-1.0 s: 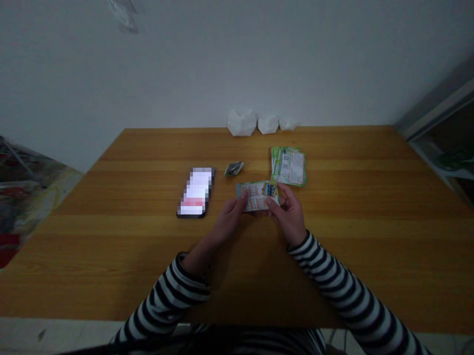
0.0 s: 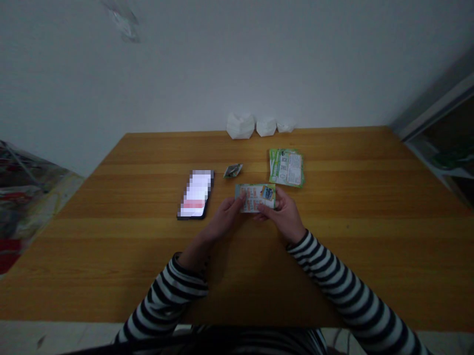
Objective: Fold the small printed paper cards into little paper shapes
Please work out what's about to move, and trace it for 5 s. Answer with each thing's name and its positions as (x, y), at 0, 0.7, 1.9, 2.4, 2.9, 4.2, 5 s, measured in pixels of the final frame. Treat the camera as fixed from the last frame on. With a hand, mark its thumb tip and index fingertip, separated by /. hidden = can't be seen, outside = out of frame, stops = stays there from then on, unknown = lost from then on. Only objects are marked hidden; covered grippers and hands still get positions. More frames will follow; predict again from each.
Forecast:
left hand: (246, 193)/(258, 204) (262, 200)/(265, 208) (250, 196)/(254, 187) (255, 201)/(258, 202) (253, 198)/(249, 203) (250, 198)/(250, 190) (243, 196)/(240, 189)
right hand: (258, 205)/(263, 191) (263, 200)/(269, 189) (263, 208)/(259, 206) (269, 200)/(270, 200) (265, 201)/(276, 214) (265, 198)/(269, 211) (260, 201)/(263, 213)

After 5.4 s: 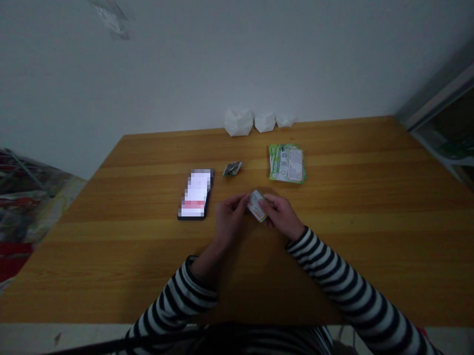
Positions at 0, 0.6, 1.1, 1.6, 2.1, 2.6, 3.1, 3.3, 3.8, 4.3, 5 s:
small printed paper card: (257, 206) (253, 206) (258, 206) (261, 206) (263, 203) (259, 207) (249, 204) (252, 212) (253, 218) (257, 212) (256, 202)
left hand: (253, 196)/(254, 194) (250, 194)/(253, 202) (256, 199)/(254, 208) (255, 201)/(252, 215) (263, 205)/(264, 211) (259, 201)/(261, 208) (250, 195)/(253, 199) (254, 203)/(257, 205) (256, 207)/(253, 198) (256, 203)/(257, 206) (255, 200)/(253, 202)
right hand: (258, 200)/(257, 206) (257, 201)/(256, 210) (262, 197)/(266, 212) (269, 191)/(270, 205) (271, 191)/(273, 206) (265, 195)/(255, 191) (260, 206)/(254, 186) (258, 214)/(253, 201) (260, 224)/(255, 209) (260, 207)/(266, 208) (264, 195)/(262, 204)

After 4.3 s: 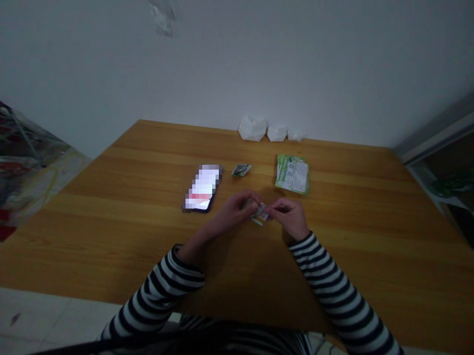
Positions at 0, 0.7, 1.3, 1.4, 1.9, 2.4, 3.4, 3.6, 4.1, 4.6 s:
small printed paper card: (260, 214) (259, 205) (254, 210) (253, 209) (253, 210) (254, 210) (256, 209) (253, 211) (252, 212) (253, 207)
left hand: (262, 206)/(261, 208) (260, 203)/(256, 205) (256, 199)/(253, 203) (255, 198)/(252, 202) (255, 198)/(252, 202) (256, 199)/(253, 202) (257, 198)/(255, 189) (256, 197)/(253, 190) (253, 197)/(251, 191) (261, 205)/(249, 183)
right hand: (263, 210)/(268, 213) (269, 200)/(265, 207) (262, 209)/(256, 213) (263, 208)/(256, 212) (263, 209)/(256, 212) (262, 209)/(257, 213) (263, 209)/(263, 214) (261, 210)/(261, 216) (259, 209)/(258, 218) (260, 207)/(262, 223)

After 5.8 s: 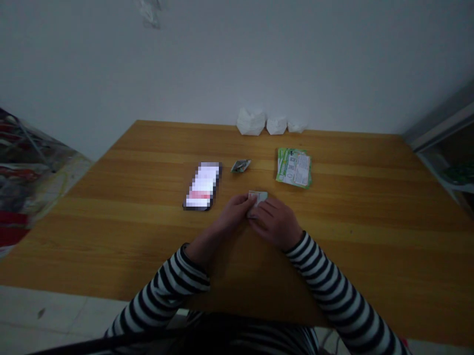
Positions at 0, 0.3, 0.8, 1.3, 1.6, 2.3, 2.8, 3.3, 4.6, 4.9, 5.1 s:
small printed paper card: (258, 200) (251, 207) (254, 209) (264, 203) (267, 199) (267, 196) (266, 198) (270, 196) (270, 197) (272, 196) (274, 196)
left hand: (261, 196)/(264, 202) (256, 199)/(260, 202) (262, 214)/(265, 218) (264, 206)/(272, 200) (261, 199)/(268, 192) (252, 190)/(262, 186) (259, 209)/(267, 187) (260, 209)/(268, 199) (263, 207)/(263, 216) (265, 210)/(265, 215) (265, 207)/(265, 212)
right hand: (252, 219)/(251, 216) (255, 219)/(249, 215) (254, 221)/(256, 219) (263, 202)/(266, 210) (267, 199)/(268, 207) (269, 198)/(273, 205) (268, 200)/(273, 204) (271, 200)/(272, 202) (271, 200)/(271, 202) (268, 204)/(269, 204) (269, 207)/(267, 207)

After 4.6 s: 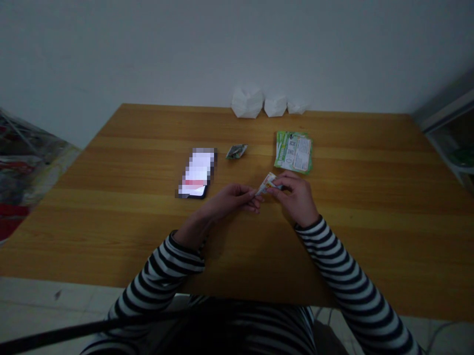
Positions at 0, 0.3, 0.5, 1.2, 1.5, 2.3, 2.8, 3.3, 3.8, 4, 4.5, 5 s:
right hand: (268, 187)/(269, 189) (265, 191)/(266, 191) (266, 193)/(264, 193) (266, 192)/(266, 190) (265, 192)/(265, 192) (265, 190)/(266, 191) (264, 189)/(264, 191) (263, 189)/(266, 190) (266, 186)/(267, 186) (266, 184)/(263, 184) (258, 190)/(267, 166) (268, 186)/(271, 164)

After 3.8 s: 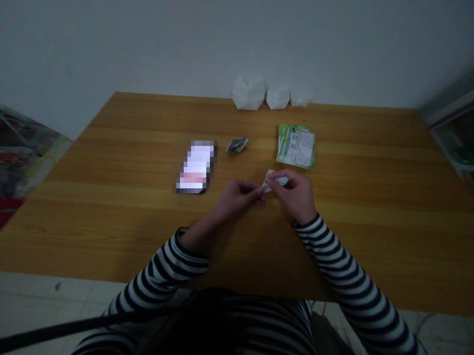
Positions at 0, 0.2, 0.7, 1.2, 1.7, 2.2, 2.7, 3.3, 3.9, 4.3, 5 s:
small printed paper card: (272, 180) (269, 181) (272, 179) (267, 181) (262, 180) (260, 180) (264, 183) (263, 180) (261, 174) (259, 179) (266, 180)
left hand: (269, 191)/(267, 200) (266, 188)/(263, 198) (268, 187)/(263, 197) (259, 185)/(254, 198) (254, 174)/(256, 176) (257, 178)/(259, 175) (261, 186)/(256, 191) (259, 184)/(265, 182) (263, 180)/(257, 184) (261, 179)/(246, 173) (259, 180)/(256, 185)
right hand: (267, 181)/(268, 181) (267, 179)/(265, 179) (260, 185)/(268, 161) (270, 181)/(273, 158) (260, 189)/(260, 167) (263, 186)/(263, 167) (262, 183)/(262, 189) (272, 187)/(267, 186) (269, 185)/(271, 188) (265, 183)/(270, 171) (266, 178)/(269, 190)

